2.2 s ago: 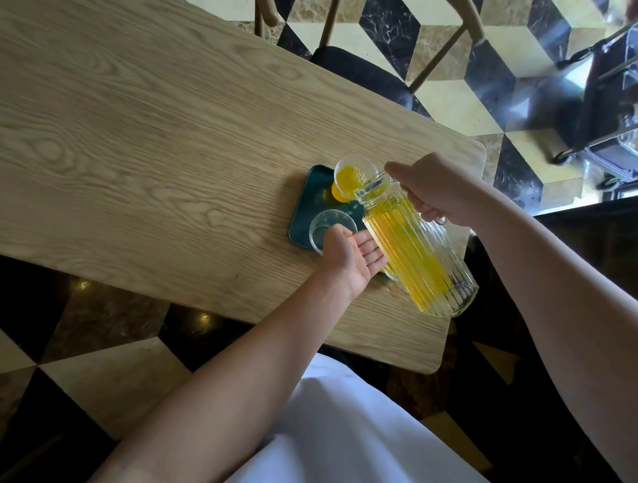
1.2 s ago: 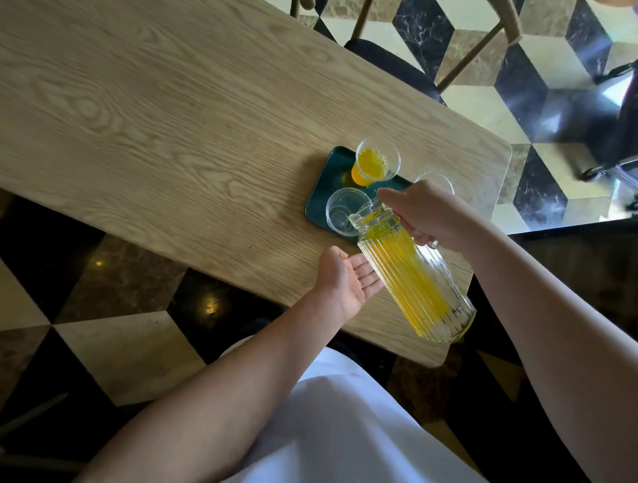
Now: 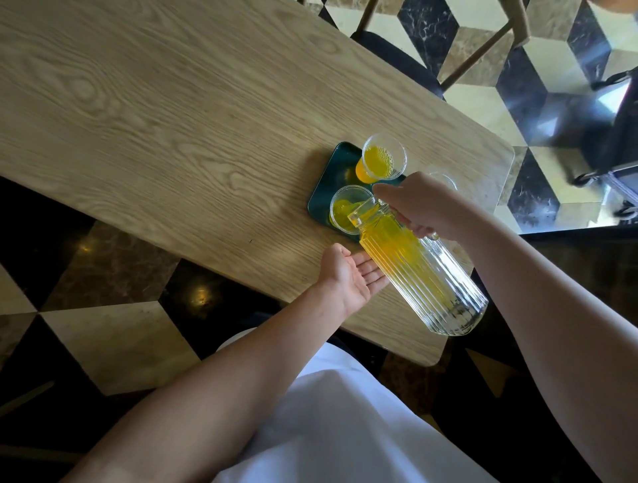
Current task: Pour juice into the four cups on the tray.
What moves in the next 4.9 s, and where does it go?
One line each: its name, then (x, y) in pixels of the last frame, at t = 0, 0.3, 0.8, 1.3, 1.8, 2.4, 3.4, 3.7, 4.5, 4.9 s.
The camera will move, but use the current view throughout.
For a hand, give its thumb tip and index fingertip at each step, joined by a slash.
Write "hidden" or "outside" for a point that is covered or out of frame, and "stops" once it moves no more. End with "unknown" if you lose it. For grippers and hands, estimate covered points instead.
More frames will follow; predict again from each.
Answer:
ribbed glass pitcher: (419, 269) (422, 270) (428, 269) (428, 261) (417, 253) (417, 247) (432, 262) (434, 265) (433, 257) (402, 247)
left hand: (351, 254)/(375, 256) (352, 256)/(369, 262) (358, 257)/(372, 263) (361, 255)/(379, 257) (362, 251)/(393, 248) (364, 250)/(400, 245) (363, 253)/(401, 255) (363, 257)/(400, 257) (356, 250)/(392, 248) (333, 225)/(359, 229)
right hand: (376, 188)/(394, 214) (376, 191)/(395, 214) (377, 189)/(398, 207) (370, 183)/(385, 201) (355, 180)/(373, 199) (356, 177)/(372, 189) (376, 180)/(392, 194) (375, 183)/(393, 199) (372, 162)/(397, 183) (431, 158)/(460, 209)

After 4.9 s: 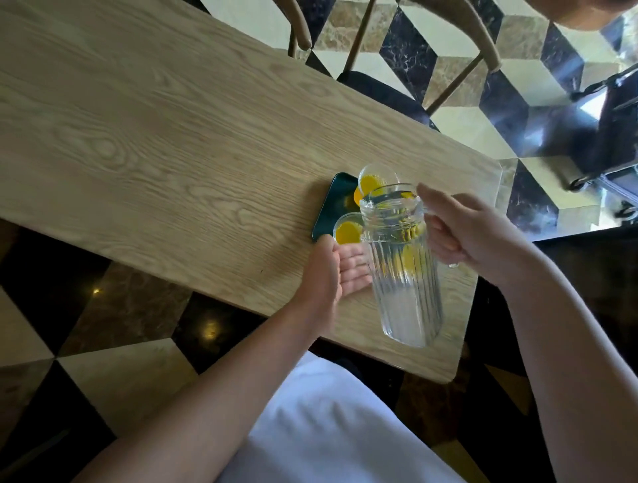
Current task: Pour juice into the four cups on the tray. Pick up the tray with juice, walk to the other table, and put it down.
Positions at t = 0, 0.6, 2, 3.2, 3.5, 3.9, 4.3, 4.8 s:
ribbed glass pitcher: (402, 267) (279, 113) (265, 137) stops
dark green tray with four cups: (371, 221) (371, 221) (371, 221) (374, 232) (374, 232) (374, 235) (375, 237) (389, 234)
left hand: (337, 251)/(362, 253) (216, 122)/(243, 113) (216, 67)/(219, 40) (329, 209)/(319, 199) (329, 202)/(320, 192) (327, 208)/(321, 192) (326, 210)/(320, 196) (336, 206)/(331, 190)
right hand: (418, 186)/(449, 229) (315, 71)/(318, 123) (343, 68)/(336, 84) (445, 256)/(445, 250) (435, 250)/(433, 244) (428, 256)/(431, 243) (435, 257)/(438, 243) (453, 252)/(455, 243)

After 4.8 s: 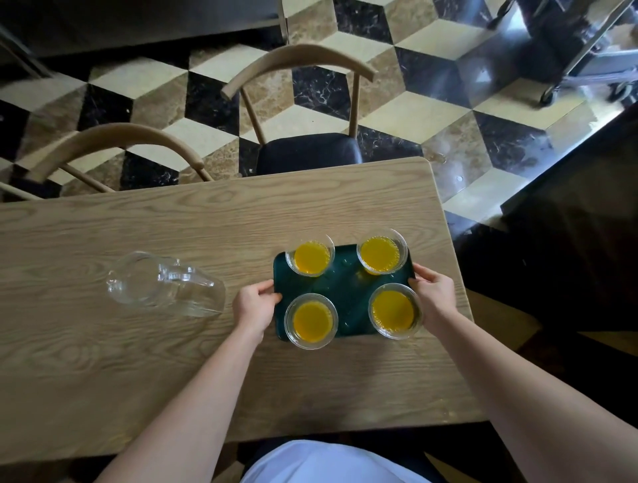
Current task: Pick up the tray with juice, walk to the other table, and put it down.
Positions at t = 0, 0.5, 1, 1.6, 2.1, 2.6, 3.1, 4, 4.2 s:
dark green tray with four cups: (346, 290) (354, 297) (364, 304) (370, 347) (326, 430) outside outside outside outside
left hand: (279, 295)/(270, 281) (278, 304)/(271, 286) (279, 318)/(272, 296) (296, 391)/(280, 369) outside outside outside outside outside
right hand: (413, 277)/(413, 264) (422, 280)/(426, 264) (429, 283)/(437, 268) (430, 295)/(423, 281) (375, 344)/(356, 329) (259, 437)/(238, 431) outside outside outside

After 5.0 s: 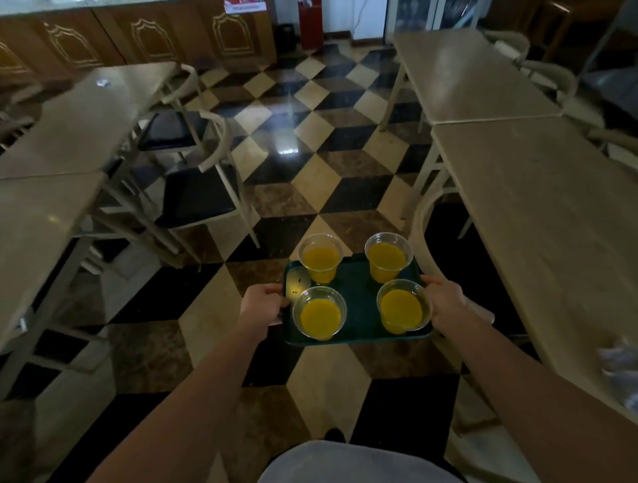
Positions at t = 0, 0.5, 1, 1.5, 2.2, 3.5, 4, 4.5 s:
dark green tray with four cups: (357, 299) (356, 214) (366, 146) (369, 101) (384, 62) (434, 40) (446, 44) (443, 53)
left hand: (288, 303)/(288, 291) (302, 214)/(300, 206) (323, 145)/(324, 137) (333, 95)/(335, 90) (357, 57)/(360, 53) (422, 31)/(426, 32) (438, 34)/(442, 37) (435, 44)/(440, 44)
right hand: (431, 291)/(423, 281) (409, 208)/(404, 204) (404, 139)/(405, 138) (407, 102)/(404, 103) (414, 63)/(413, 64) (448, 45)/(453, 46) (455, 50)/(461, 53) (449, 59)/(456, 63)

